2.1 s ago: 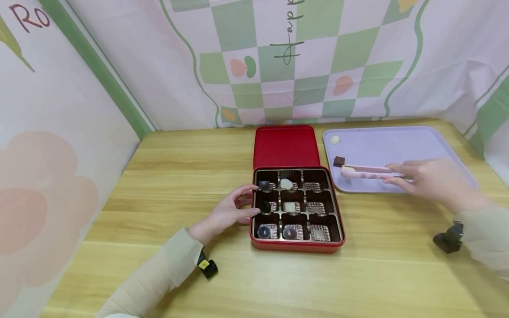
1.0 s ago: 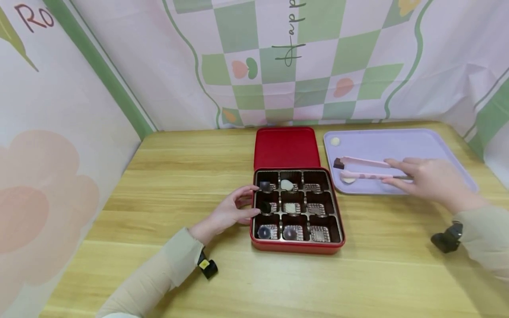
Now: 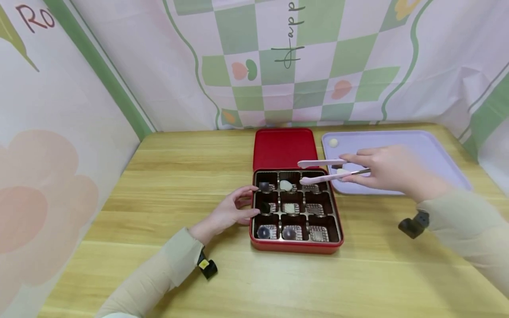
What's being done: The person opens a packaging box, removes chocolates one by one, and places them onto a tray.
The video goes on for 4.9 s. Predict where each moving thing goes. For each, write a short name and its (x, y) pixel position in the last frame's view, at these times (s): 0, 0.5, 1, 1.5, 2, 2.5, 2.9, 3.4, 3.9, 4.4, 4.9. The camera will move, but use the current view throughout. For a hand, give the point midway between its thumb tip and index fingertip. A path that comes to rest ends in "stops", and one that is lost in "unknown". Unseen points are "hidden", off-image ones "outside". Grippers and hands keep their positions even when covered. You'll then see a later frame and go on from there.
pink tongs: (330, 170) (311, 174) (303, 175) (297, 180) (298, 180) (305, 179) (310, 179) (351, 168) (380, 162) (381, 162) (380, 158)
white swirl chocolate: (285, 185) (285, 185) (285, 185) (286, 185) (286, 185) (287, 182) (293, 180) (328, 166) (359, 158) (361, 167) (363, 165)
right hand: (352, 170) (332, 172) (323, 174) (321, 178) (320, 177) (325, 177) (335, 178) (373, 171) (404, 167) (406, 168) (403, 164)

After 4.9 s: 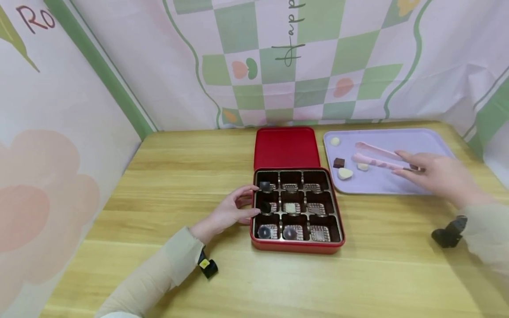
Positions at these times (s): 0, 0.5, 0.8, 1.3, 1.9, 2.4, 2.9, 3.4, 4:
pink tongs: (383, 157) (356, 170) (337, 179) (319, 184) (309, 193) (310, 196) (305, 196) stops
right hand: (406, 163) (377, 173) (360, 181) (343, 184) (330, 190) (331, 192) (323, 191) stops

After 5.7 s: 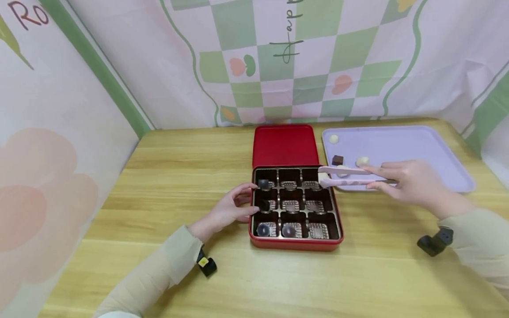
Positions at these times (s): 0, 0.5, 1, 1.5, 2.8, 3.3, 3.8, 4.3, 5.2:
pink tongs: (352, 177) (376, 173) (391, 174) (389, 172) (356, 180) (333, 196) (315, 218) (307, 220) (301, 223)
white square chocolate: (324, 178) (349, 171) (366, 172) stops
right hand: (375, 178) (400, 176) (415, 177) (415, 177) (378, 181) (358, 195) (338, 211) (329, 212) (323, 216)

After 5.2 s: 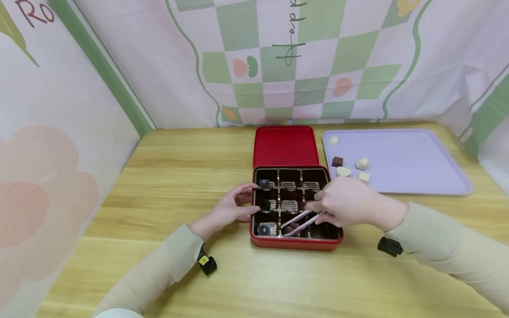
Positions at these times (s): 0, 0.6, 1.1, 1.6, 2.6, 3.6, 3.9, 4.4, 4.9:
pink tongs: (301, 223) (303, 219) (306, 206) (326, 192) (384, 163) (397, 167) (400, 163) (393, 157) (355, 168)
round brown chocolate: (287, 230) (287, 224) (289, 208) (305, 191) (361, 156) (377, 161) (379, 166) stops
right hand: (322, 216) (328, 213) (334, 202) (353, 192) (410, 169) (422, 171) (423, 168) (418, 164) (376, 171)

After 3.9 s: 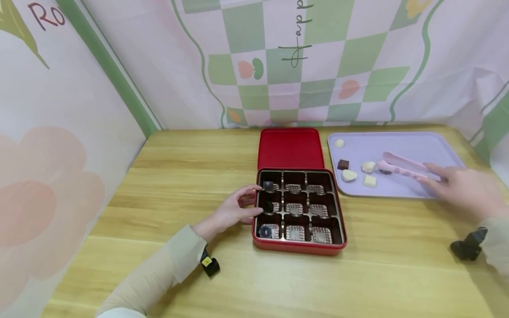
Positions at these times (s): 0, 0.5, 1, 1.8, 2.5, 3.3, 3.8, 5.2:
pink tongs: (408, 167) (400, 161) (362, 171) (312, 171) (286, 176) (277, 181) (281, 179) (362, 163)
dark square chocolate: (268, 185) (268, 185) (268, 185) (268, 185) (268, 185) (267, 185) (268, 184) (341, 158)
right hand: (432, 172) (427, 168) (383, 175) (333, 171) (308, 171) (300, 176) (304, 176) (388, 167)

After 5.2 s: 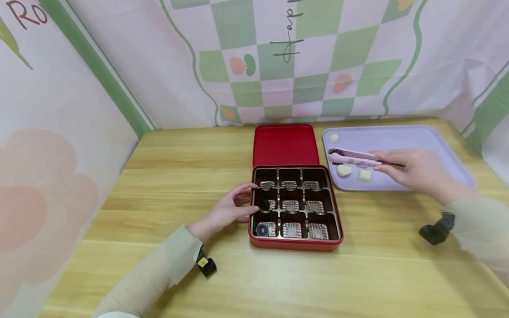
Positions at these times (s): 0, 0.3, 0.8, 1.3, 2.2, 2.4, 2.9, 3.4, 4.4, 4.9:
pink tongs: (356, 158) (380, 158) (406, 167) (408, 175) (396, 166) (384, 167) (343, 171) (301, 188) (273, 199) (274, 199)
dark square chocolate: (335, 154) (357, 152) (383, 161) (386, 170) (395, 178) stops
right hand: (381, 161) (406, 163) (431, 170) (435, 179) (422, 172) (410, 172) (368, 174) (324, 185) (295, 193) (295, 192)

